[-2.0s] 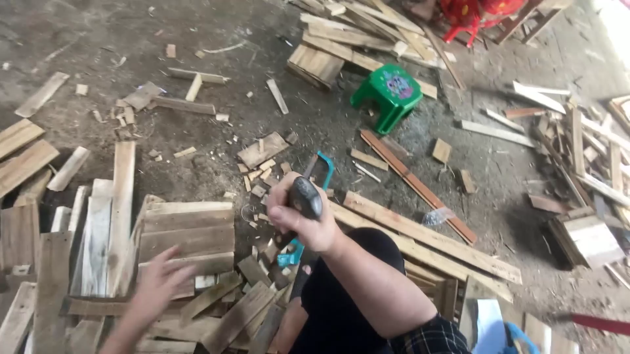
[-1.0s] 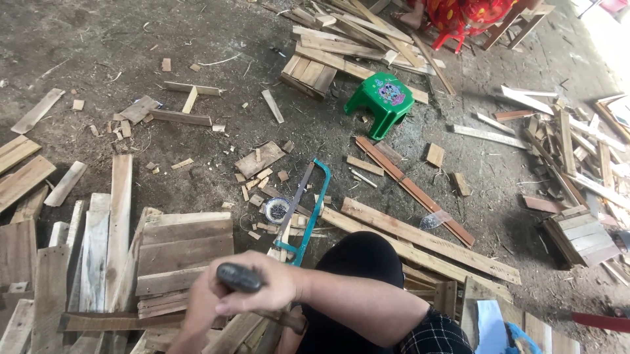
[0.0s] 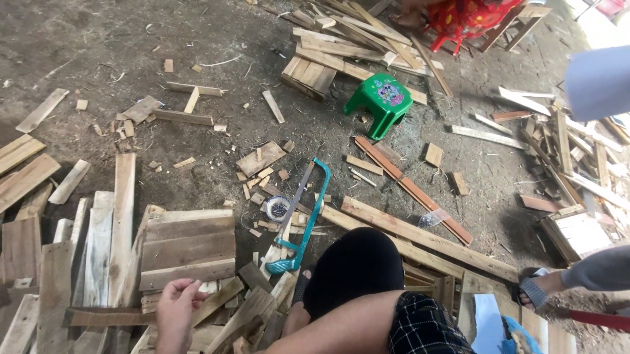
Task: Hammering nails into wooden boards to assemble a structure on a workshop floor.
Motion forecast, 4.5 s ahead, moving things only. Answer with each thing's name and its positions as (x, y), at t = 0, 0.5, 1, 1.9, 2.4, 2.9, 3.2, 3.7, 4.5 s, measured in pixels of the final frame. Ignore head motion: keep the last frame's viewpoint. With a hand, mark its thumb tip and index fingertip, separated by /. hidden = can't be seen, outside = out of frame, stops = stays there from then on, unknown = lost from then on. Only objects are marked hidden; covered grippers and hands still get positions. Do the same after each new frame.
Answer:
small wood scrap: hidden hidden (217, 289) (216, 298) (283, 250) (343, 207) (293, 206) (226, 261) hidden
left hand: (195, 285)/(193, 283) (205, 292)/(205, 289) (220, 297)/(215, 282) (208, 311)/(204, 301) unknown

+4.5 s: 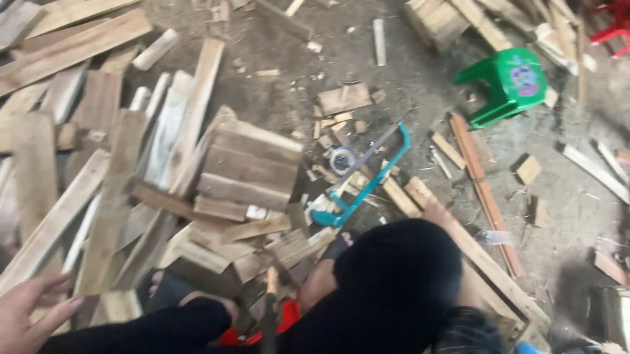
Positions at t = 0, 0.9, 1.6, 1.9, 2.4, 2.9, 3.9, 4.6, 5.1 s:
long pale board with nail holes: hidden hidden (460, 145) (376, 128) (296, 140) (226, 145) (206, 175) (195, 180) (231, 207)
short brown slat with a broken end: hidden hidden (337, 178) (246, 193) (204, 215) (175, 205) (196, 240) (172, 253) (225, 185)
left hand: (76, 308)/(63, 280) (77, 304)/(58, 291) (117, 286)/(103, 266) (198, 247)/(175, 203) (198, 244)/(202, 241) (181, 229)/(183, 229) (209, 235)/(217, 202) (187, 242)/(200, 242) (242, 252)/(219, 207)
right hand: (450, 196)/(451, 196) (417, 220)/(412, 217) (565, 137)/(563, 112) (495, 100)/(503, 79) (399, 109)/(393, 99) (305, 193)/(315, 149) (277, 218)/(267, 184) (272, 215)/(264, 171) (249, 232)/(244, 177)

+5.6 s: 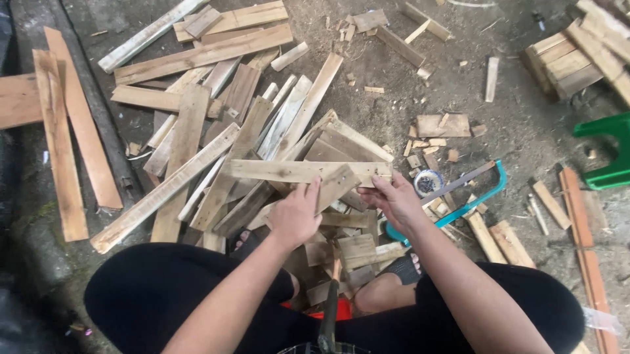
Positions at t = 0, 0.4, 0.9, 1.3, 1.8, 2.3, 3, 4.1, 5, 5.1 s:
claw hammer with black handle: (331, 303) (331, 303) (331, 303) (336, 302) (416, 290) (415, 216) (399, 207) (370, 224) (374, 241) (373, 241)
long pale board with nail holes: (307, 172) (318, 182) (319, 188) (308, 178) (306, 174) (302, 170) (304, 170) (302, 171) (297, 166) (295, 167)
short brown slat with a broken end: (313, 197) (317, 201) (319, 207) (320, 200) (320, 198) (324, 193) (328, 191) (298, 192) (308, 210) (307, 210)
left hand: (319, 214)/(317, 175) (320, 219)/(323, 186) (322, 221)/(326, 189) (322, 207)/(318, 180) (328, 211)/(312, 198) (335, 202)/(314, 196) (338, 199)/(322, 200) (332, 171)/(325, 192) (312, 204)/(313, 206) (309, 203)/(310, 207)
right hand: (375, 176)/(378, 169) (373, 184)/(376, 180) (373, 189)/(378, 186) (330, 275)/(338, 276) (402, 272)/(398, 274) (400, 206)/(394, 204) (382, 202)/(388, 203) (354, 220)/(359, 222) (361, 214)/(360, 221) (360, 213)/(360, 221)

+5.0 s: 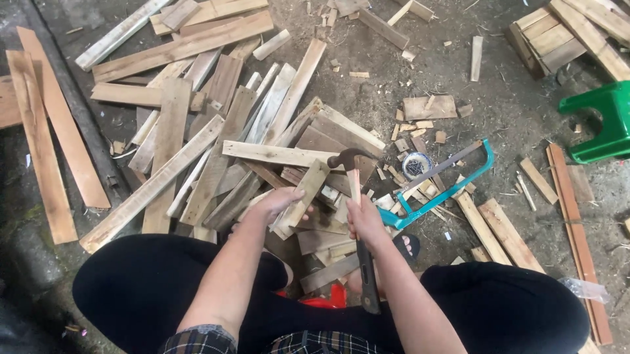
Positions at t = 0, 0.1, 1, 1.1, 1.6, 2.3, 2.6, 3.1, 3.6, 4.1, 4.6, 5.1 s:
claw hammer with black handle: (360, 224) (359, 225) (353, 194) (354, 191) (365, 208) (384, 198) (392, 196) (447, 189) (474, 200) (480, 202) (478, 201) (484, 205)
short brown slat with a broken end: (300, 199) (299, 199) (303, 199) (303, 197) (309, 189) (324, 209) (325, 210) (330, 191) (342, 206) (343, 210) (347, 213) (355, 225)
left hand: (304, 192)/(306, 194) (301, 192)/(303, 196) (308, 197)/(297, 205) (311, 199)/(299, 206) (315, 192)/(314, 188) (321, 210)/(310, 199) (324, 230)/(313, 208) (325, 191)/(337, 187) (337, 208)/(344, 206) (345, 208)/(351, 209) (349, 202)/(353, 217) (353, 211)/(369, 220)
right hand: (351, 199)/(351, 207) (350, 199)/(350, 206) (345, 191)/(354, 195) (345, 191)/(352, 193) (353, 194)/(359, 168) (398, 204)/(367, 170) (366, 195)/(371, 175) (451, 167)/(437, 182) (526, 182)/(484, 188) (532, 185)/(489, 191) (530, 182)/(489, 191) (526, 188)/(494, 198)

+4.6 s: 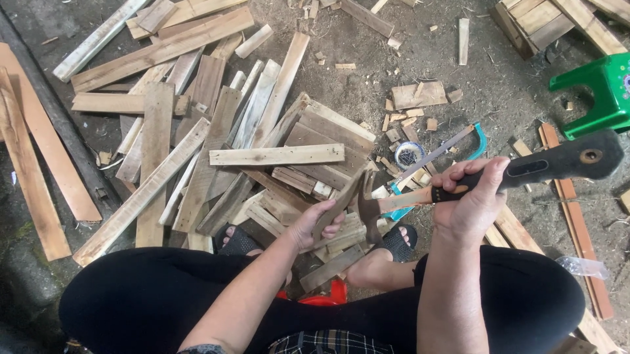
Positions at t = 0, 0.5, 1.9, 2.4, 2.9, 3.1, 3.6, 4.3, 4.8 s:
claw hammer with black handle: (463, 185) (466, 189) (450, 163) (424, 173) (438, 177) (442, 170) (381, 205) (496, 217) (526, 221)
short brown slat with a broken end: (335, 206) (346, 219) (332, 221) (327, 215) (335, 228) (339, 234) (328, 226) (326, 249) (331, 251)
left hand: (336, 195)/(342, 210) (342, 204)/(359, 212) (317, 204)/(343, 210) (303, 199)/(337, 194) (333, 201)/(349, 211) (331, 204)/(354, 209) (321, 204)/(343, 205) (341, 206)/(346, 189) (386, 201)/(385, 206)
right hand: (513, 162)/(473, 174) (506, 170)/(476, 182) (514, 134)/(477, 146) (510, 119)/(492, 131) (564, 125)/(505, 116) (572, 96)/(516, 93) (438, 201)/(419, 189) outside/(612, 198) outside/(576, 208)

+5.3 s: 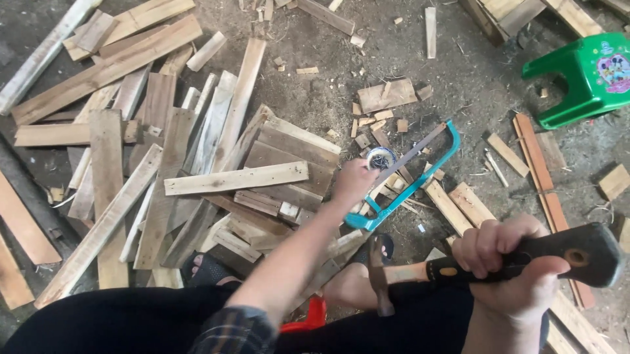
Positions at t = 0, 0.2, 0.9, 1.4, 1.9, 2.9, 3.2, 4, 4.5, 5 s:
claw hammer with black handle: (477, 267) (465, 268) (384, 263) (351, 282) (335, 285) outside (244, 347) (354, 325) (376, 299) (381, 294)
long pale board with nail holes: (236, 179) (236, 179) (234, 177) (210, 194) (233, 213) (229, 250) (232, 253) (232, 167) (222, 160) (222, 160)
left hand: (372, 172)/(368, 175) (291, 177)/(292, 167) (179, 186)/(192, 180) (168, 162)/(186, 165) (205, 170)/(240, 171) (238, 175)/(216, 170) (244, 178)/(223, 176) (165, 175)/(175, 177) (234, 190)/(234, 192) (317, 234)/(317, 245)
right hand: (561, 266)/(507, 254) (538, 265)/(495, 253) (410, 237)/(405, 243) (435, 279)/(388, 268) (422, 284)/(368, 266) outside/(279, 335) (277, 333)/(278, 338) outside/(423, 353) outside/(433, 313) (469, 323)/(434, 302)

